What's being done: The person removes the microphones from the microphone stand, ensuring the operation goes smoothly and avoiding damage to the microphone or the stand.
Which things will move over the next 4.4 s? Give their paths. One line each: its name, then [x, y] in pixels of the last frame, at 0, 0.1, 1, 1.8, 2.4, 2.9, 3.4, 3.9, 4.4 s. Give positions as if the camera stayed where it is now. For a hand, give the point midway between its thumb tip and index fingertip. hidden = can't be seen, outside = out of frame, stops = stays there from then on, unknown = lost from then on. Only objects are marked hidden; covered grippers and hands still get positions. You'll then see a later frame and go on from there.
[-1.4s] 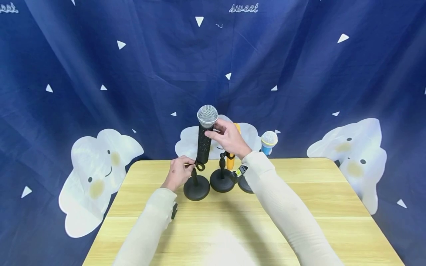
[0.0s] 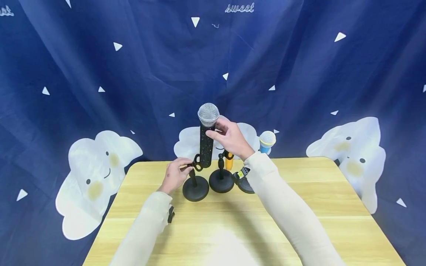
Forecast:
black microphone with silver head: [207, 137] [208, 138] [208, 150] [207, 163] [204, 173] [204, 178] [204, 180] [204, 183] [205, 185]
black microphone stand with round base: [194, 180] [195, 180] [195, 176] [194, 172] [194, 171] stops
left hand: [191, 166] [191, 165] [191, 160] [191, 157] [191, 155] [191, 154] stops
right hand: [205, 128] [205, 130] [204, 144] [204, 157] [201, 167] [200, 171] [200, 174] [199, 176] [200, 178]

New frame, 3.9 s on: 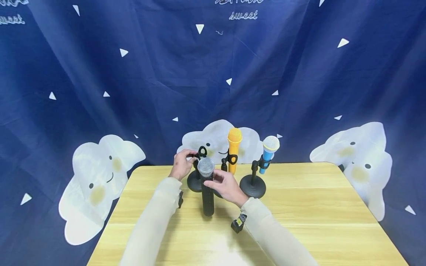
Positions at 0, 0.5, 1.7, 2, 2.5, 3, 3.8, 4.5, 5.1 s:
black microphone with silver head: [207, 188] [208, 189] [210, 193] [211, 194] stops
right hand: [203, 181] [204, 182] [206, 184] [207, 185] [205, 186] [205, 188] [205, 189] [205, 188] [207, 186]

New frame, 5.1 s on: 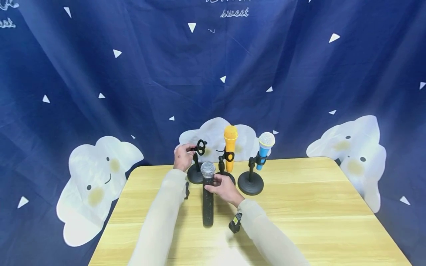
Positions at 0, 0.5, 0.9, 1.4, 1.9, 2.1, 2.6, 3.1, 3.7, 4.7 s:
black microphone with silver head: [208, 194] [207, 194] [205, 195] [205, 194] [206, 195] [206, 195] [205, 197] [204, 200] [203, 203] [203, 208]
left hand: [193, 148] [190, 148] [187, 154] [186, 162] [186, 168] [185, 170] [183, 174] [184, 177] [183, 181] [184, 183]
right hand: [205, 184] [204, 185] [203, 183] [204, 183] [205, 183] [205, 183] [205, 183] [204, 186] [202, 190] [202, 195]

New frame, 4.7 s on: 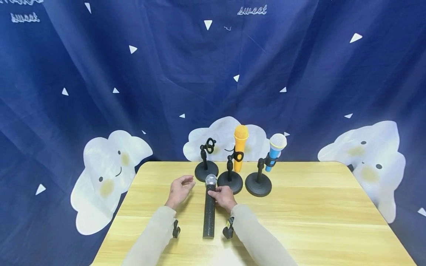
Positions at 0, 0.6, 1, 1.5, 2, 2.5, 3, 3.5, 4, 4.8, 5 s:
left hand: [192, 181] [193, 182] [193, 182] [194, 181] [196, 179] [203, 177] [210, 176] [214, 174] [217, 168] [224, 162] [225, 160]
right hand: [209, 193] [208, 194] [208, 196] [209, 195] [212, 192] [218, 187] [226, 184] [233, 177] [240, 170] [243, 159] [242, 156]

